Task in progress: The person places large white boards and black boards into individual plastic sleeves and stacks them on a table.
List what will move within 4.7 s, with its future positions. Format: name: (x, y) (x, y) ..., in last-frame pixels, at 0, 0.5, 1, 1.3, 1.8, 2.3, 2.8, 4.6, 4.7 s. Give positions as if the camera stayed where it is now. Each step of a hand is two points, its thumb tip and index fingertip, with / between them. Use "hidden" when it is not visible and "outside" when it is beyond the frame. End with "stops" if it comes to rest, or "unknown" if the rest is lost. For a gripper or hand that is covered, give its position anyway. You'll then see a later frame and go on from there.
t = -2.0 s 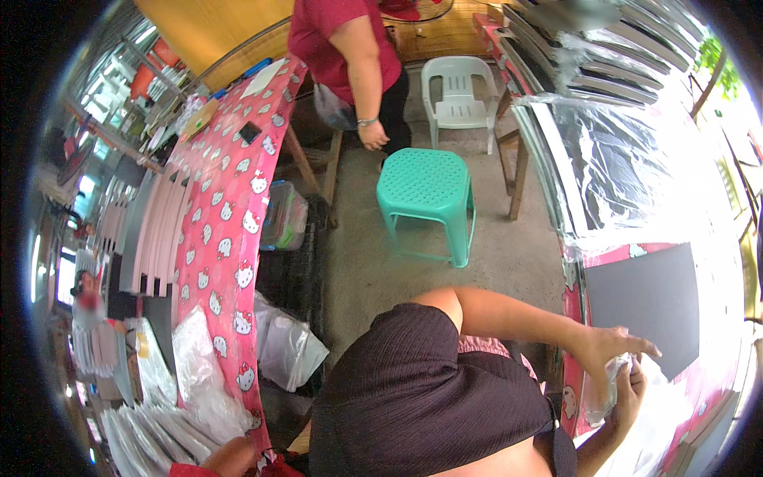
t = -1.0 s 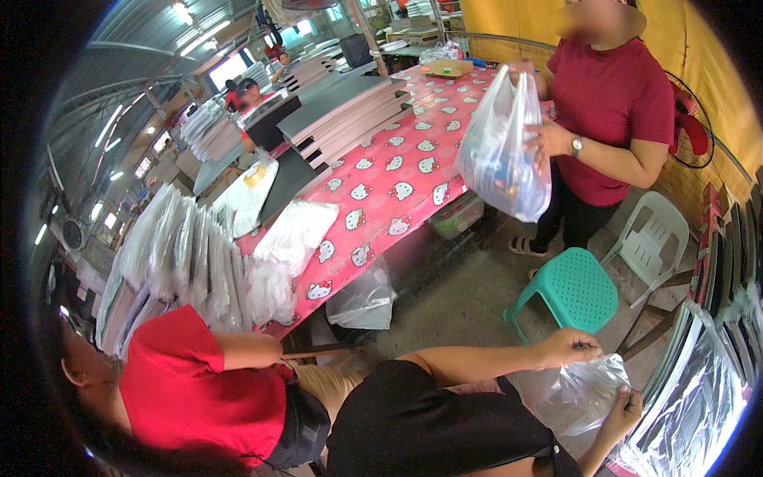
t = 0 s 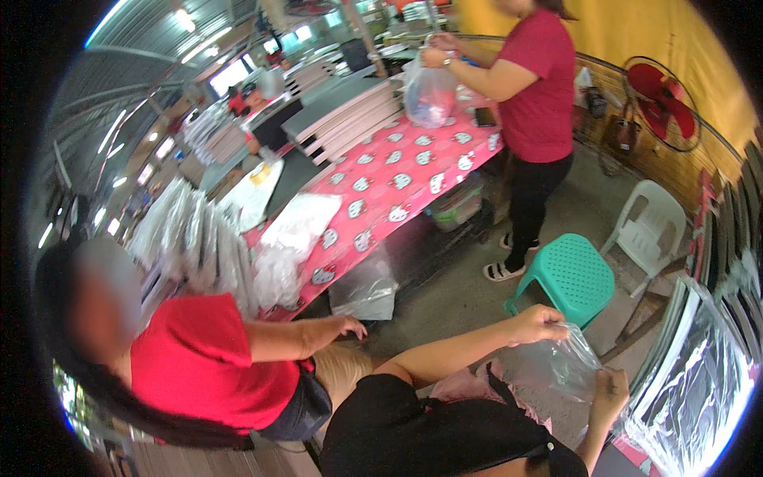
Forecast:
clear plastic sleeve: (560, 364) (568, 364) (566, 368) (560, 361) (548, 368) (557, 381) (606, 409) outside outside
left hand: (566, 334)/(564, 336) (388, 106)/(390, 107) (430, 150)/(427, 135) (526, 373)/(563, 328) (526, 358)/(542, 325) (562, 366)/(570, 358) (605, 392)/(605, 398) outside outside
right hand: (601, 370)/(603, 375) (601, 379)/(604, 381) (582, 364)/(586, 365) (555, 371)/(561, 369) (565, 381)/(571, 380) (587, 403)/(590, 410) (605, 446)/(607, 449) outside outside

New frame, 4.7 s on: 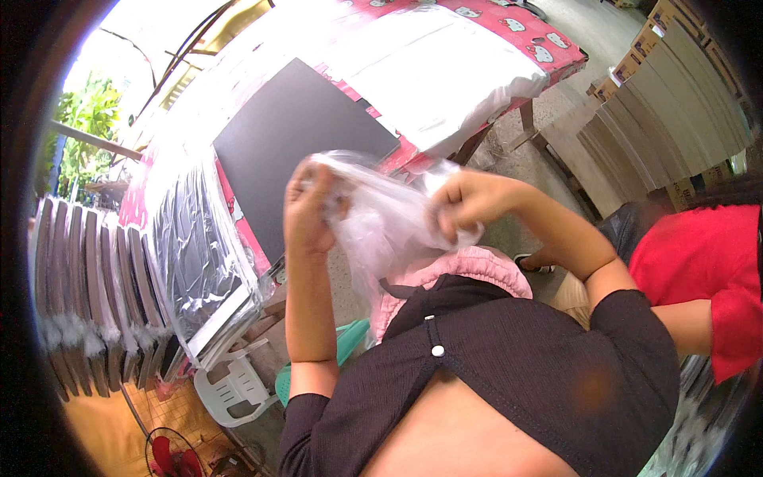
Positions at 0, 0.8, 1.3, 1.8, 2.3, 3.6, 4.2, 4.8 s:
clear plastic sleeve: (384, 221) (365, 252) (366, 245) (346, 153) (247, 155) (386, 258) (296, 155) (184, 65)
large black-and-white board: (292, 137) (292, 137) (292, 137) (292, 137) (292, 137) (323, 182) (286, 117) (192, 62)
left hand: (336, 171)/(342, 172) (236, 258)/(248, 225) (300, 258)/(297, 254) (252, 227)/(255, 216) (187, 230)/(183, 221) (302, 309)/(302, 310) (164, 280)/(160, 259) (136, 161)/(132, 169)
right hand: (449, 197)/(442, 197) (469, 215)/(471, 215) (480, 230)/(468, 222) (443, 57)/(428, 57) (289, 62)/(289, 41) (448, 201)/(446, 195) outside/(391, 5) outside

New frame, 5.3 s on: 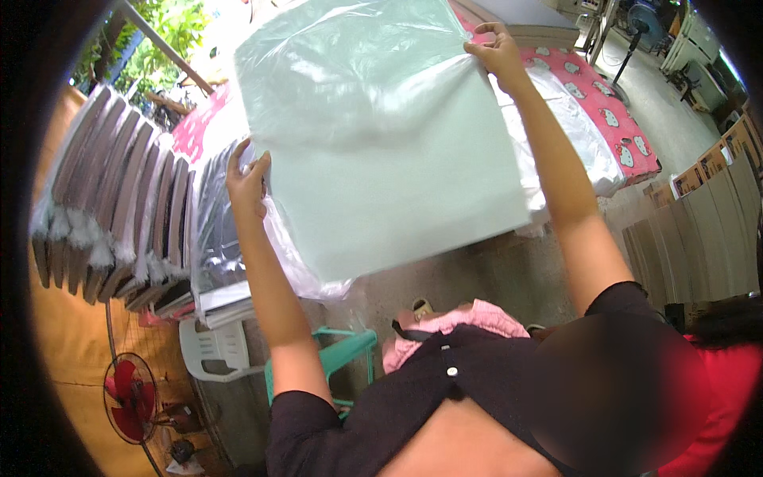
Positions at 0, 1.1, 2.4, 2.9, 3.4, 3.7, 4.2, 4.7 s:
clear plastic sleeve: (358, 78) (376, 198) (392, 236) (368, 217) (275, 172) (249, 210) (243, 223) (243, 229)
large black-and-white board: (381, 137) (391, 236) (397, 239) (368, 217) (272, 174) (247, 211) (241, 224) (241, 230)
left hand: (271, 161)/(248, 144) (313, 286)/(298, 261) (334, 344)/(326, 326) (308, 318)/(278, 291) (267, 280)/(248, 272) (265, 277)/(251, 281) (269, 282)/(255, 282) (265, 283)/(251, 287)
right hand: (464, 47)/(474, 34) (455, 221)/(434, 200) (538, 264)/(525, 240) (493, 258)/(489, 237) (350, 199)/(352, 177) (304, 234)/(311, 211) (304, 245)/(308, 221) (286, 242)/(292, 219)

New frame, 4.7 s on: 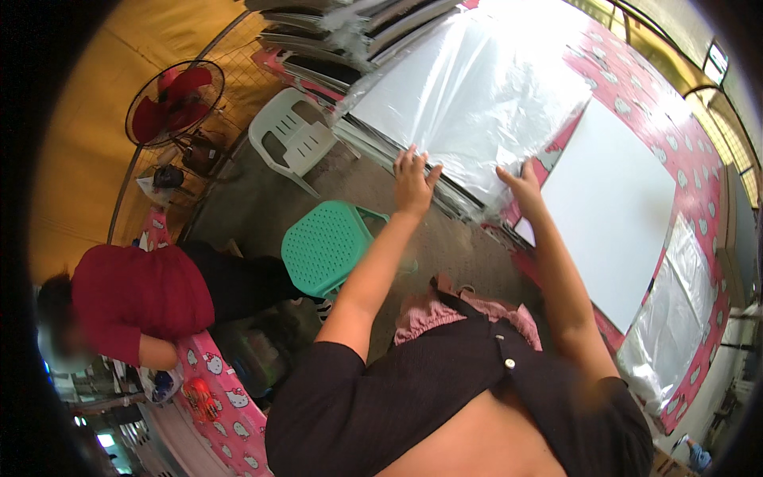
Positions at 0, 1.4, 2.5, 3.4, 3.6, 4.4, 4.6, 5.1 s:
clear plastic sleeve: (471, 107) (511, 117) stops
large black-and-white board: (471, 107) (511, 117) stops
clear plastic sleeve: hidden (567, 288) (580, 349) (549, 299) (520, 327) (714, 88) (690, 106) (678, 118)
large black-and-white board: (608, 209) (608, 209) (608, 209) (602, 236) (581, 259) (685, 139) (672, 128) (672, 130)
left hand: (439, 167)/(421, 154) (601, 198)/(634, 240) (521, 304)/(523, 294) (514, 232)/(507, 231) (471, 263)/(468, 260) outside (627, 35)/(600, 24) (613, 86)/(609, 79)
right hand: (499, 167)/(514, 154) (600, 379)/(598, 365) (632, 380)/(634, 365) (614, 347)/(620, 335) (578, 369)/(583, 360) unknown

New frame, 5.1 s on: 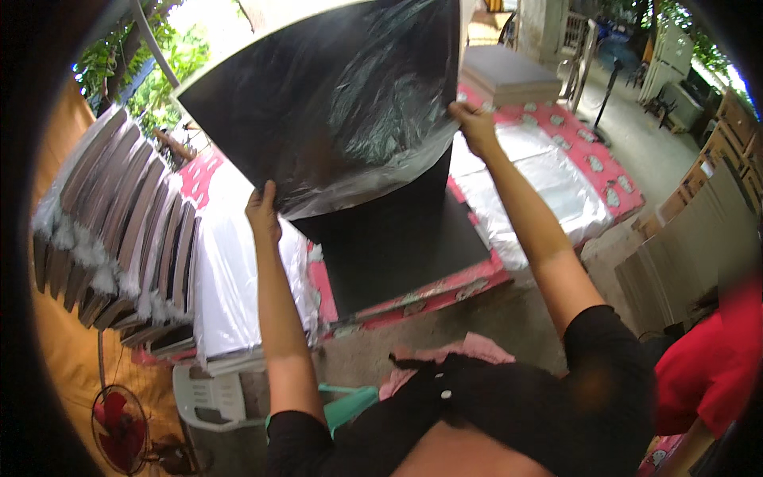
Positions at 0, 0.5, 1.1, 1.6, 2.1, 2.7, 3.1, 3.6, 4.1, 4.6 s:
clear plastic sleeve: (340, 113) (393, 232) (419, 283) (391, 281) (240, 281) (250, 280) stops
large black-and-white board: (346, 125) (416, 287) (420, 290) (389, 281) (239, 281) (250, 280) stops
clear plastic sleeve: hidden hidden hidden hidden hidden hidden (520, 193) (529, 191) (495, 144) (389, 236)
left hand: (269, 181)/(268, 176) (345, 307)/(320, 257) (334, 379)/(322, 354) (316, 360)/(326, 358) (174, 342)/(158, 338) (251, 335)/(243, 329) (364, 235)/(355, 224) (537, 172)/(539, 158) (462, 122)/(465, 121) (303, 290)/(316, 277)
right hand: (450, 106)/(448, 105) (466, 237)/(464, 213) (536, 321)/(523, 303) (511, 352)/(503, 337) (316, 332)/(315, 321) (367, 305)/(358, 293) (528, 232)/(530, 229) (549, 192)/(554, 160) (551, 110)/(547, 106) (402, 177)/(398, 177)

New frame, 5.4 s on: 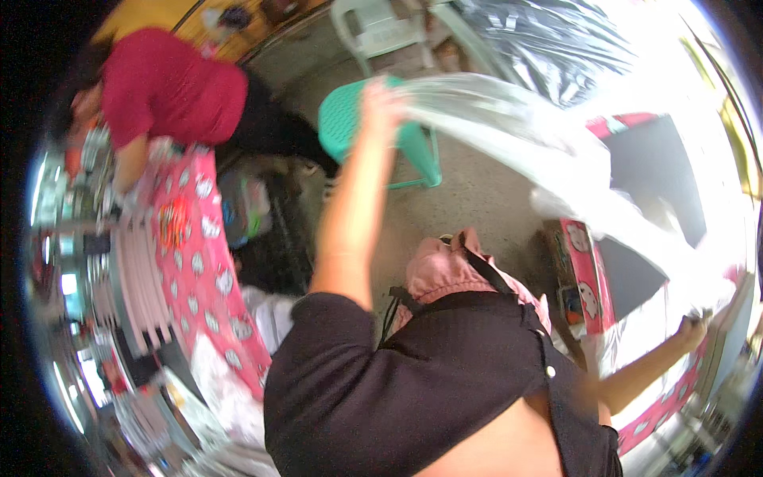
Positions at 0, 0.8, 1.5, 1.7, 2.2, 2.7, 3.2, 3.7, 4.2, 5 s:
clear plastic sleeve: (560, 167) (583, 206) (588, 217) (577, 238) (559, 188) (519, 218) (559, 250) (577, 252) (590, 245) (598, 273)
large black-and-white board: (650, 197) (650, 197) (650, 197) (650, 197) (650, 197) (650, 197) (650, 197) (650, 197) (650, 197) (659, 264)
left hand: (384, 78)/(397, 83) (598, 201)/(609, 182) (599, 165)/(598, 165) (576, 173)/(584, 175) (430, 44)/(473, 50) (441, 56)/(493, 84) (527, 84)/(546, 108) (572, 148)/(575, 151) (576, 161)/(571, 161) (580, 126)/(594, 128)
right hand: (719, 308)/(715, 306) (605, 255)/(643, 203) (658, 220)/(655, 209) (638, 247)/(641, 230) (616, 258)/(624, 250) (540, 329)/(544, 319) (566, 365)/(563, 366) (599, 338)/(607, 333) (624, 322)/(626, 323) (659, 379)/(655, 366)

